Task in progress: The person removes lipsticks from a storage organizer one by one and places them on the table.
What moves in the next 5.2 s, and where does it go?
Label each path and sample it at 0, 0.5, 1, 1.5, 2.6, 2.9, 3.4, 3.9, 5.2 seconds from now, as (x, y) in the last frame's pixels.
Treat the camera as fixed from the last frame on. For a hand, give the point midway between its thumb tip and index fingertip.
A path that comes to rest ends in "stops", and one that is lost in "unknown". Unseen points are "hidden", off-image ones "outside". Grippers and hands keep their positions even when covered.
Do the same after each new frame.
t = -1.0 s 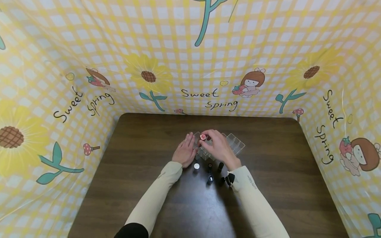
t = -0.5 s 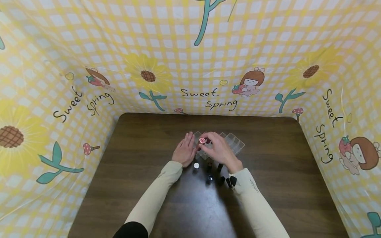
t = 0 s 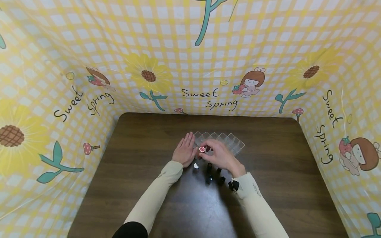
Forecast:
dark lipstick with red-and-white square end: (203, 149) (201, 159) (200, 163) (197, 169) (198, 176) stops
right hand: (194, 151) (192, 162) (192, 165) (189, 172) (190, 177) stops

